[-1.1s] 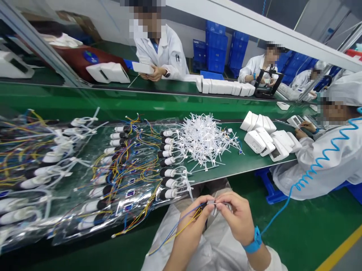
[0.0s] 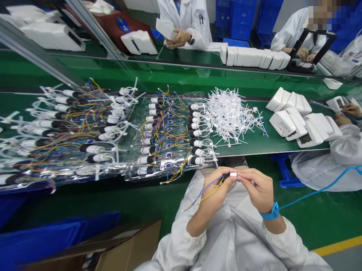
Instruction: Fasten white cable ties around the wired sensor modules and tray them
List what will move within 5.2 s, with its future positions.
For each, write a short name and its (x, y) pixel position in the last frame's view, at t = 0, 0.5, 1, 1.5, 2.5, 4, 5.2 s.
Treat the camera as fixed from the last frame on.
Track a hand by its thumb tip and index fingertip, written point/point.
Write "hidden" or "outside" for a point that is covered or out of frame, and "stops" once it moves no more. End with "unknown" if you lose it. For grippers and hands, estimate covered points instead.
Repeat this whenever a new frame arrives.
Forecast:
black and white wired module: (231, 175) (234, 174) (231, 172) (230, 172) (244, 167) (219, 141) (192, 92)
white branched tube tie: (239, 178) (241, 177) (241, 174) (238, 175) (260, 171) hidden (203, 95)
left hand: (236, 175)/(237, 174) (237, 176)/(237, 175) (236, 173)/(234, 172) (234, 172)/(232, 172) (248, 169)/(245, 167) (218, 162)/(235, 155) (192, 98)/(193, 97)
right hand: (239, 176)/(234, 176) (242, 176)/(237, 177) (241, 175)/(238, 174) (238, 174)/(234, 175) (262, 173)/(261, 158) (225, 134)/(212, 139) (255, 140)/(249, 141)

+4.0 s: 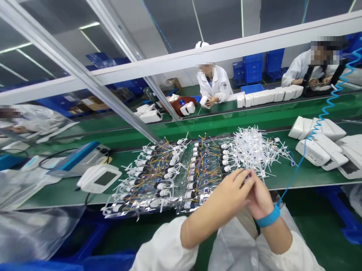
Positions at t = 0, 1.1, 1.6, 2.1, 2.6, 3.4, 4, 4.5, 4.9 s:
black and white wired module: (248, 178) (223, 135) (223, 140) (225, 139) stops
left hand: (250, 198)/(264, 191) (222, 139)/(223, 138) (223, 143)/(224, 142) (226, 142)/(227, 141) (231, 140)/(231, 138) (228, 139)/(229, 140) (229, 136)/(228, 138) (230, 138)/(227, 139) (231, 140)/(229, 139)
right hand: (252, 171)/(242, 175) (284, 171)/(278, 172) (281, 172)/(278, 173) stops

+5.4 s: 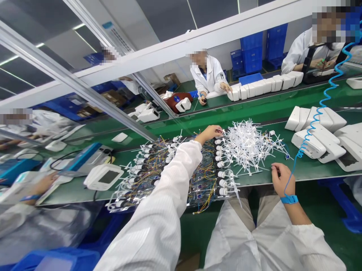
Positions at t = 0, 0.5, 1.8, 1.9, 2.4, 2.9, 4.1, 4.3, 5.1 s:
black and white wired module: (272, 133) (272, 133) (272, 133) (272, 133) (272, 133) (272, 133) (303, 90) (311, 99) (286, 192)
left hand: (223, 135)/(222, 133) (219, 134)/(219, 131) (221, 139)/(221, 136) (220, 139)/(220, 136) (219, 135)/(218, 135) outside/(223, 270) (235, 212)/(238, 214) (248, 226)/(253, 226) (282, 235)/(289, 243)
right hand: (274, 168)/(271, 166) (274, 167)/(270, 166) (274, 168)/(271, 166) (274, 168)/(271, 166) (274, 166)/(271, 165) (272, 129)/(267, 127) (288, 83)/(296, 75) (295, 88)/(299, 81) (276, 190)/(274, 180)

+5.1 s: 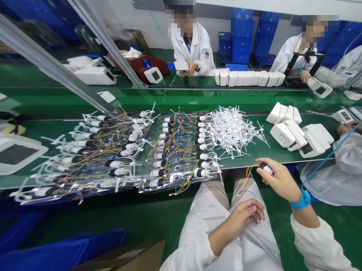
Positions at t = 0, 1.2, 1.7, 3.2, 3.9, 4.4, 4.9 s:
black and white wired module: (266, 169) (228, 185) (227, 182) (235, 190) (234, 194) stops
white branched tube tie: hidden (234, 157) (235, 162) (250, 189) (251, 194) stops
left hand: (258, 205)/(261, 212) (226, 183)/(225, 181) (227, 181)/(227, 179) (239, 189)/(238, 189) (241, 196)/(239, 195) (242, 197)/(238, 194) (241, 198)/(238, 192)
right hand: (258, 169)/(255, 162) (232, 160)/(232, 154) (235, 161)/(233, 161) (245, 191)/(243, 190) (243, 194)/(242, 196) (244, 194)/(240, 196) (242, 194)/(239, 194)

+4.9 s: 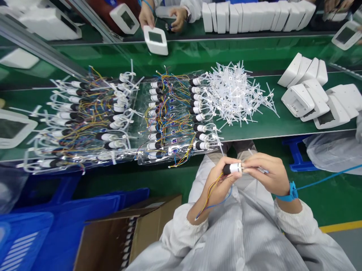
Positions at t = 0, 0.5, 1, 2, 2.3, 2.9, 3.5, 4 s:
black and white wired module: (233, 169) (231, 175) (232, 178) (231, 185) (229, 183) (230, 169) (248, 146) (262, 131)
white branched tube tie: (253, 169) (252, 176) (251, 176) (247, 183) (246, 183) (249, 167) (264, 140) (276, 128)
left hand: (242, 173)/(240, 166) (241, 180)/(238, 170) (241, 187)/(239, 175) (235, 188)/(240, 183) (230, 190)/(239, 186) (238, 175)/(235, 166) (256, 145)/(252, 143) (258, 130)/(261, 130)
right hand: (244, 169)/(240, 169) (244, 174)/(239, 177) (243, 179)/(240, 179) (239, 184)/(237, 185) (239, 185)/(236, 184) (239, 172)/(235, 165) (265, 149)/(258, 148) (278, 127)/(272, 129)

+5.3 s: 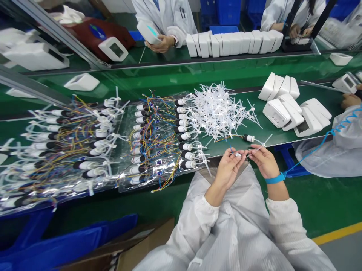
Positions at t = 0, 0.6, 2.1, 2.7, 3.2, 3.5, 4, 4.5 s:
left hand: (243, 155)/(234, 151) (242, 155)/(238, 153) (240, 157)/(238, 155) (241, 156)/(240, 156) (240, 154)/(238, 151) (241, 154)/(240, 152) stops
right hand: (252, 150)/(251, 146) (247, 152)/(252, 152) (241, 156)/(249, 153) (241, 155)/(246, 151) (241, 153)/(241, 153) (241, 153)/(241, 153) (246, 153)/(244, 153) (244, 154)/(242, 154)

